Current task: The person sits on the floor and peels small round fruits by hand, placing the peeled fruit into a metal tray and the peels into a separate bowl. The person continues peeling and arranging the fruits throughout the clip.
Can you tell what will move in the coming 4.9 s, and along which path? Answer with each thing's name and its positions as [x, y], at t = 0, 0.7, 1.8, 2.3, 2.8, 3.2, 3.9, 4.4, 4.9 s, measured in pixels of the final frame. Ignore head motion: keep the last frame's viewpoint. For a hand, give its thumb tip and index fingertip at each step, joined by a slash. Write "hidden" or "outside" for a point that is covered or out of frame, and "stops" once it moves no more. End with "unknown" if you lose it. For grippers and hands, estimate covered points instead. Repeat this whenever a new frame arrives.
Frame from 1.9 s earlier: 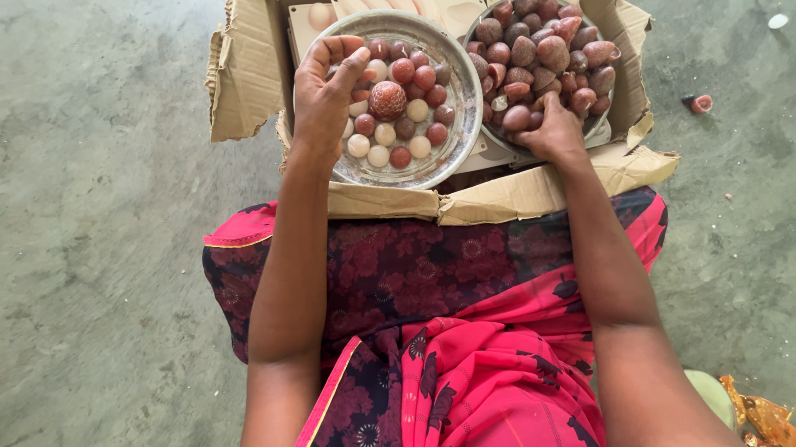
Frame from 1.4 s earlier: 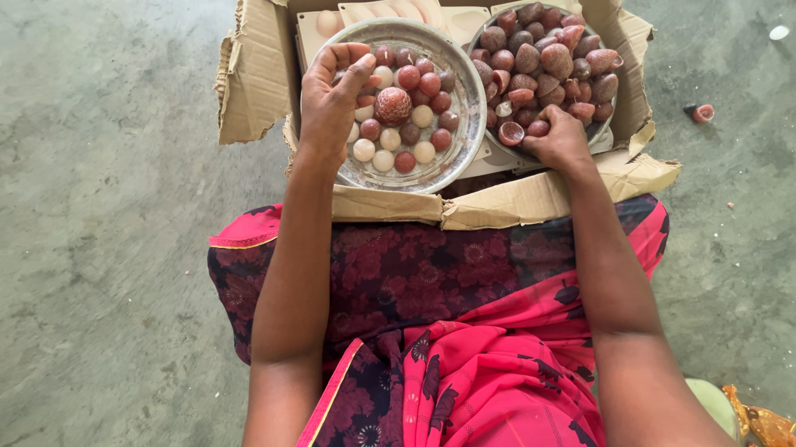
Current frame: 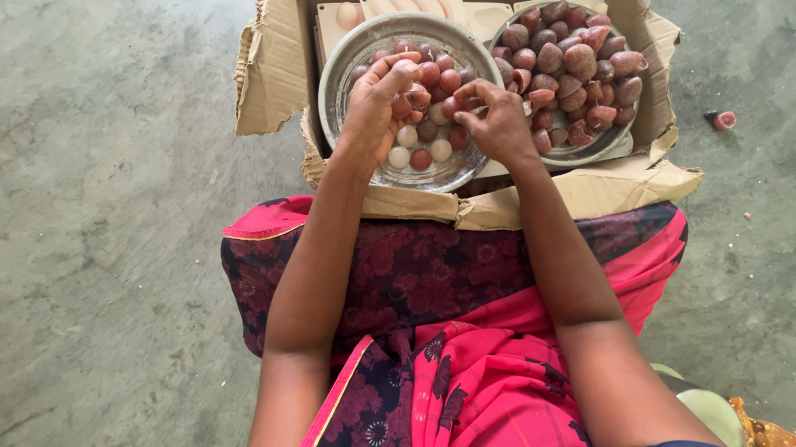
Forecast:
small red shell-shaped piece: [400, 107] hidden hidden [409, 107] [419, 101] [436, 111] [431, 115] [428, 118] [427, 123]
left hand: [407, 66]/[416, 58] [415, 72]/[420, 59] [439, 159]/[440, 150] [420, 115]/[425, 103] [432, 109]/[423, 91] [441, 122]/[432, 105] [422, 116]/[420, 108] [434, 125]/[421, 105] [415, 82]/[415, 82]
right hand: [458, 114]/[457, 99] [441, 110]/[437, 76] [468, 113]/[478, 92] [464, 113]/[468, 88] [461, 122]/[461, 91] [456, 110]/[455, 86] [583, 88]/[588, 82] [513, 135]/[529, 120] [517, 131]/[528, 119]

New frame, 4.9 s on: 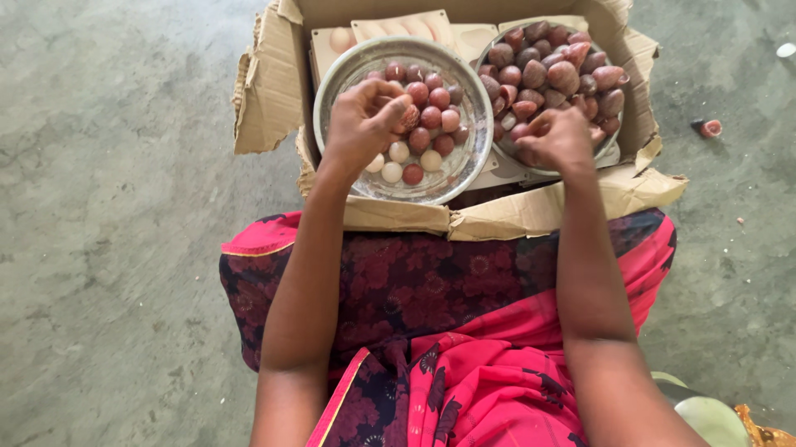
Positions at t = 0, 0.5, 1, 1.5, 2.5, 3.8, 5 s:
small red shell-shaped piece: [522, 133] [452, 120] [442, 137] stops
small red shell-shaped piece: hidden [417, 129] [401, 140] stops
left hand: [407, 98]/[407, 97] [430, 136]/[429, 116] [404, 145]/[402, 129] [400, 131]/[393, 118] [414, 123]/[391, 110] [373, 79]/[377, 87] [376, 120]/[376, 107]
right hand: [512, 142]/[523, 130] [454, 140]/[450, 120] [442, 149]/[444, 122] [461, 130]/[465, 108] [548, 125]/[548, 110] [514, 113]/[512, 104] [504, 118]/[514, 105]

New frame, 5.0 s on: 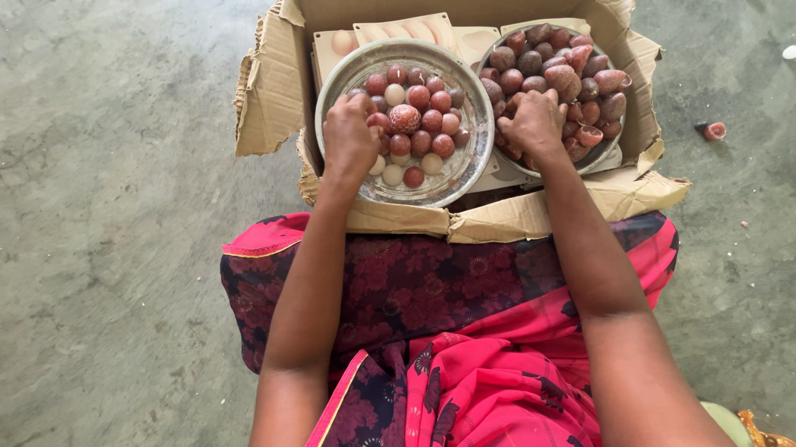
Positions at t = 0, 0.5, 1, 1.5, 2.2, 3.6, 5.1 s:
small red shell-shaped piece: hidden [448, 74] [380, 99] stops
left hand: [374, 124]/[374, 111] [380, 131]/[373, 108] [380, 129]/[372, 105] [384, 123]/[369, 108] [379, 116]/[364, 106] [370, 97]/[368, 85] [376, 142]/[359, 129]
right hand: [500, 123]/[510, 111] [451, 80]/[450, 65] [383, 97]/[383, 89] [465, 63]/[461, 49] [609, 113]/[621, 105] [502, 95]/[500, 100] [443, 92]/[434, 69]

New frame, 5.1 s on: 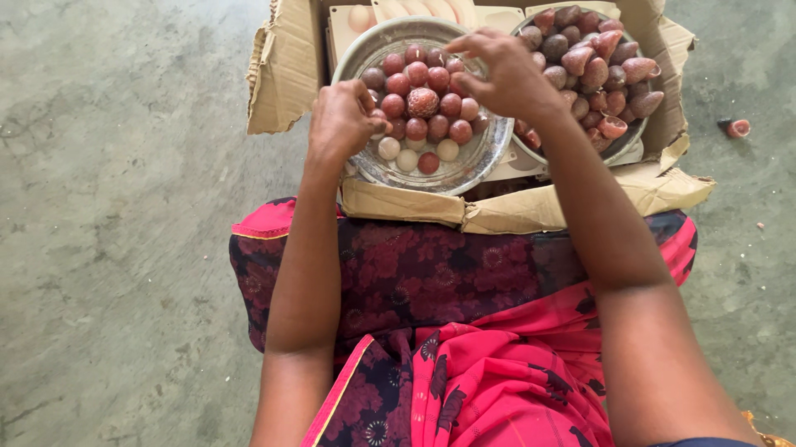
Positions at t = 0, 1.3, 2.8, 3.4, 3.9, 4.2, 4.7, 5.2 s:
dark red shell-shaped piece: hidden [594, 116] [402, 141] [389, 141] stops
grey-brown shell-shaped piece: hidden hidden hidden hidden hidden hidden [429, 122] [410, 152]
small red shell-shaped piece: hidden hidden hidden hidden hidden hidden [359, 101] [388, 93]
left hand: [388, 126]/[370, 112] [379, 106]/[360, 94] [392, 106]/[373, 101] [389, 103]/[372, 97] [386, 99]/[370, 94] [405, 83]/[396, 80] [357, 46]/[369, 55] [392, 70]/[390, 55]
right hand: [459, 76]/[451, 51] [591, 112]/[604, 105] [409, 154]/[403, 130] [432, 112]/[427, 88] [521, 85]/[530, 57] [512, 78]/[526, 46] [424, 139]/[432, 114] [405, 163]/[414, 130]

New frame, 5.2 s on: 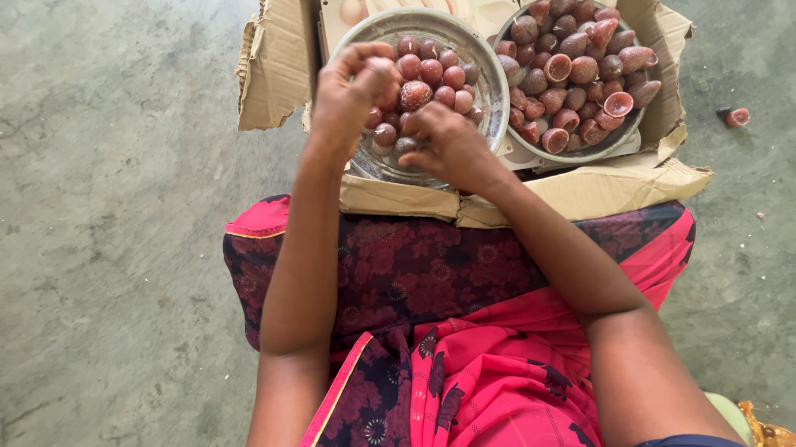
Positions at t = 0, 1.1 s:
small red shell-shaped piece: [384, 87] [431, 145]
left hand: [388, 63]/[386, 46] [403, 174]/[403, 81]
right hand: [403, 159]/[411, 125] [429, 167]/[421, 119]

